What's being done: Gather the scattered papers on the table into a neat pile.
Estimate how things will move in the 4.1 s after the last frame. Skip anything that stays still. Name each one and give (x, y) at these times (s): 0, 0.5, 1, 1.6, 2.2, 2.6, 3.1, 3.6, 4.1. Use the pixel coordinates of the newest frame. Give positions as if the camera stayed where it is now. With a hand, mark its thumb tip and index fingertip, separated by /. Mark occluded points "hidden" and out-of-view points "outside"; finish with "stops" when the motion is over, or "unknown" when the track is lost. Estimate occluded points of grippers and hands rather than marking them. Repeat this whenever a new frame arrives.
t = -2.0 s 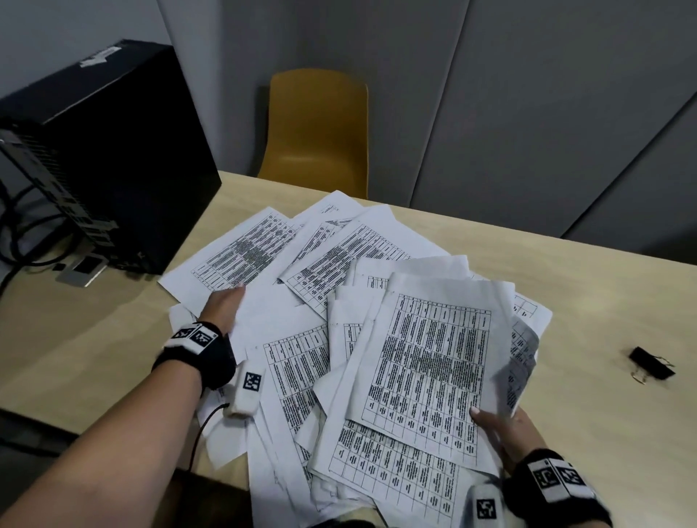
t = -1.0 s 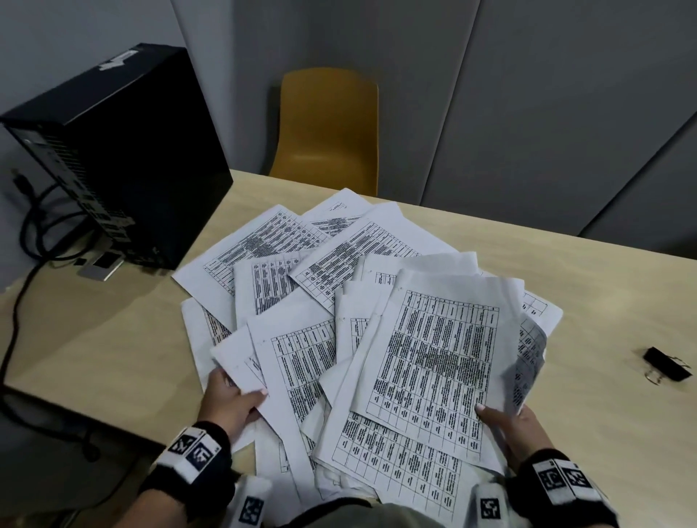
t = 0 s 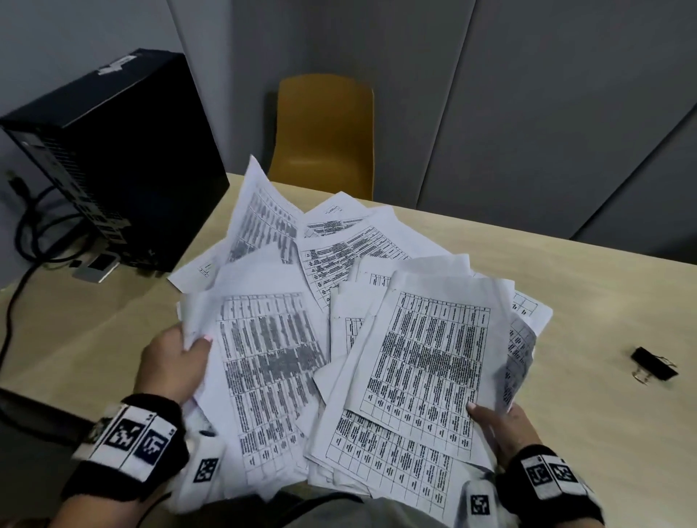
stack of printed white papers: (381, 354) (373, 320) (397, 370) (416, 366) (417, 365) (417, 365) (415, 365) (413, 366) (408, 362)
left hand: (205, 331)/(204, 339) (235, 276)/(227, 293) (347, 341)/(343, 338) (318, 316)/(318, 290) (299, 324)/(291, 299) (321, 361)/(314, 331) (308, 349)/(265, 304) (287, 330)/(253, 299) (286, 332)/(260, 305)
right hand: (469, 407)/(471, 403) (464, 408)/(470, 405) (451, 402)/(463, 400) (474, 407)/(488, 405) (485, 412)/(490, 395) (488, 414)/(486, 405) stops

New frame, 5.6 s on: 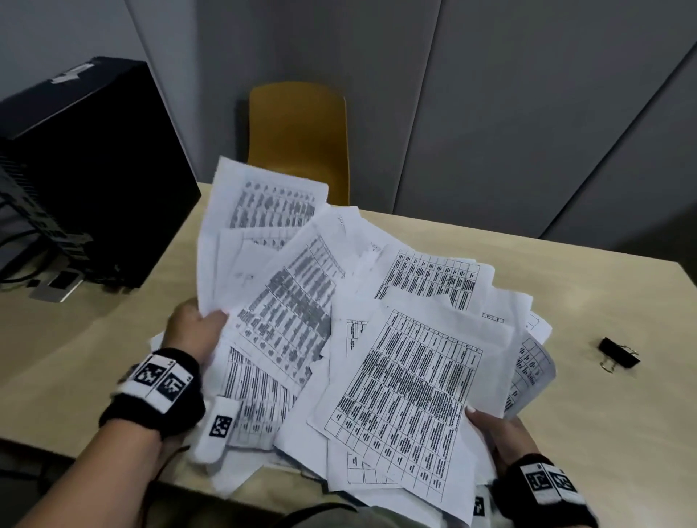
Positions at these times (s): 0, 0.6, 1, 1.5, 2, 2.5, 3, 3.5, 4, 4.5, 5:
stack of printed white papers: (381, 354) (379, 334) (396, 366) (414, 356) (428, 335) (421, 334) (415, 342) (418, 333) (417, 335) (409, 343) (408, 343)
left hand: (222, 311)/(219, 304) (275, 309)/(273, 306) (330, 357)/(325, 346) (278, 324)/(278, 314) (314, 283)/(302, 257) (297, 362)/(302, 341) (276, 339)/(235, 317) (267, 278)/(240, 272) (252, 266)/(257, 266) (233, 363)/(239, 360) (284, 310)/(249, 302)
right hand: (464, 415)/(465, 404) (461, 414)/(463, 403) (460, 387)/(463, 387) (467, 409)/(473, 399) (469, 359)/(473, 378) (473, 375)/(475, 384) (473, 375)/(464, 382) (467, 369)/(470, 374) (474, 382)/(471, 381) (475, 384)/(471, 385) (463, 386)/(464, 390)

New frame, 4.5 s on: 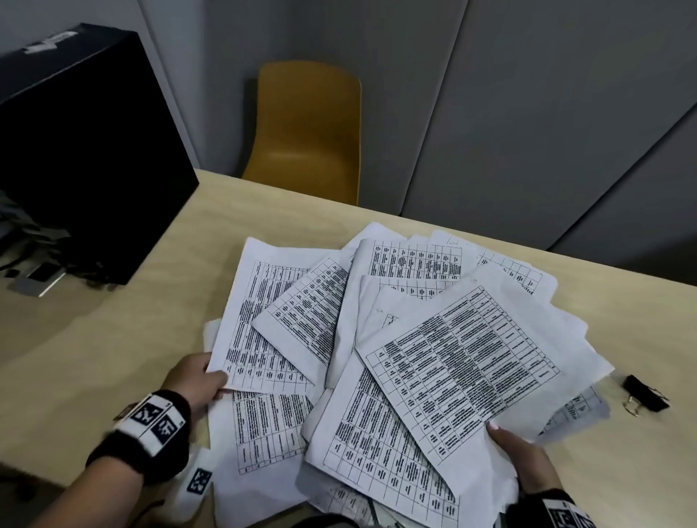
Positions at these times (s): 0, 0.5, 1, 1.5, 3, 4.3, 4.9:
stack of printed white papers: (414, 370) (414, 370) (411, 376) (384, 386) (354, 335) (422, 376) (435, 371)
left hand: (221, 378)/(228, 375) (280, 323)/(242, 310) (299, 321)/(292, 314) (223, 371)/(221, 360) (165, 290)/(161, 279) (282, 348)/(265, 311) (267, 356)/(219, 308)
right hand: (485, 423)/(480, 422) (472, 425)/(471, 426) (470, 425)/(477, 417) (473, 425)/(476, 422) (475, 427)/(484, 420) (473, 422)/(476, 417) (482, 421)/(473, 419)

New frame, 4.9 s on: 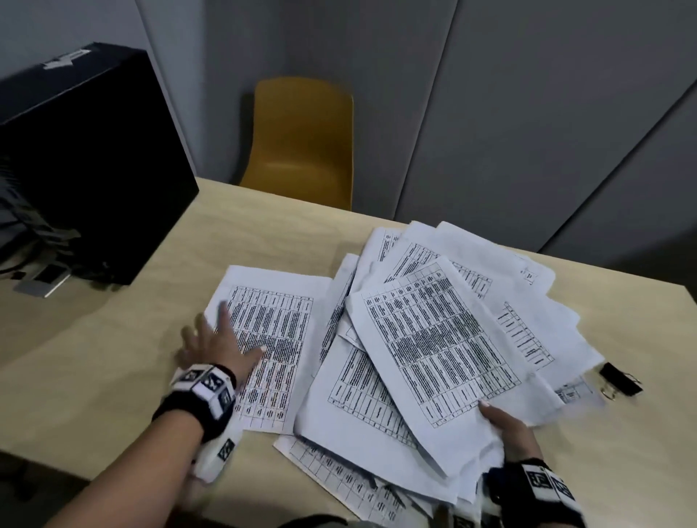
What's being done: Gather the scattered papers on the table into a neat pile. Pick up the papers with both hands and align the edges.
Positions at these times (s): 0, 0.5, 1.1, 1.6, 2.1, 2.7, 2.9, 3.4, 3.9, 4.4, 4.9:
stack of printed white papers: (425, 359) (447, 341) (445, 345) (448, 348) (403, 352) (359, 374) (357, 397) (365, 408) (366, 380) (382, 239) (368, 235)
left hand: (266, 349)/(220, 304) (231, 319)/(227, 310) (311, 352)/(289, 328) (328, 344)/(320, 354) (209, 338)/(203, 339) (256, 353)/(252, 346) (277, 376)/(273, 364) (315, 396)/(292, 364) (292, 381)/(292, 363) (290, 300)/(282, 272) (287, 296)/(276, 268)
right hand: (469, 404)/(461, 405) (485, 399)/(469, 405) (496, 413)/(472, 405) (491, 394)/(483, 406) (470, 398)/(463, 408) (426, 425)/(436, 412) (422, 436)/(427, 419) (412, 443)/(428, 430) (425, 431)/(427, 414) (467, 339)/(479, 317) (468, 329)/(483, 314)

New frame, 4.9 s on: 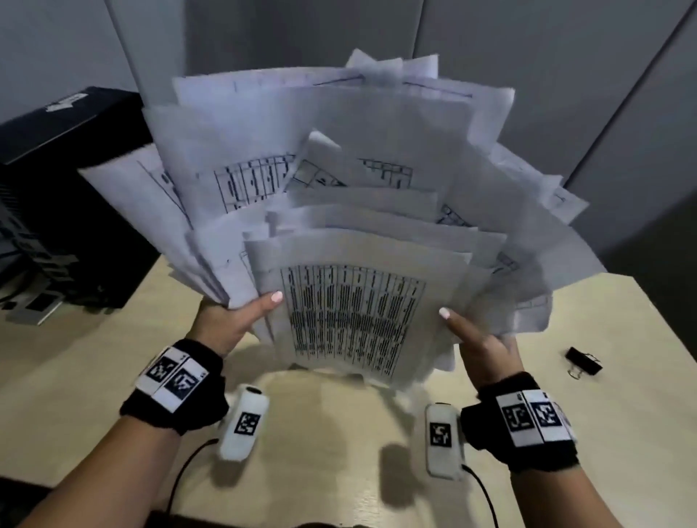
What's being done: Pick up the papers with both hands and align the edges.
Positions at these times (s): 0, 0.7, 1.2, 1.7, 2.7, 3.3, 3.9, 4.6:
stack of printed white papers: (348, 240) (357, 269) (357, 260) (356, 265) (344, 271) (341, 270) (333, 274) (334, 278)
left hand: (281, 298)/(270, 274) (280, 316)/(274, 287) (288, 309)/(271, 279) (294, 296)/(286, 276) (269, 299)/(272, 289) (264, 301)/(271, 298) (261, 304)/(261, 301) (267, 304)/(270, 286)
right hand: (438, 311)/(451, 300) (448, 322)/(450, 296) (452, 319)/(455, 301) (425, 316)/(433, 284) (512, 262)/(520, 248) (510, 268)/(511, 261) (483, 281)/(485, 260) (420, 247)/(422, 258)

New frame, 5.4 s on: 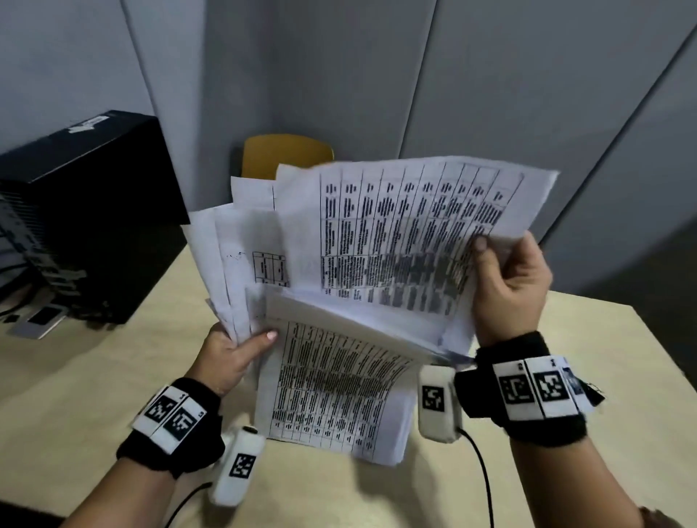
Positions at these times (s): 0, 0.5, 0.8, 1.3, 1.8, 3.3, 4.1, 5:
stack of printed white papers: (348, 310) (337, 320) (345, 315) (359, 282) (368, 306) (359, 309) (358, 307) (369, 302)
left hand: (272, 335)/(277, 322) (272, 324)/(269, 332) (271, 323)/(271, 341) (290, 313)/(294, 315) (308, 343)/(301, 297) (299, 315)/(303, 291) (302, 309)/(299, 297) (321, 301)/(302, 258)
right hand: (478, 242)/(482, 236) (462, 324)/(440, 293) (411, 409)/(453, 320) (424, 329)/(434, 307) (425, 344)/(439, 319) (464, 351)/(475, 299) (498, 262)/(496, 239) (417, 330)/(438, 298)

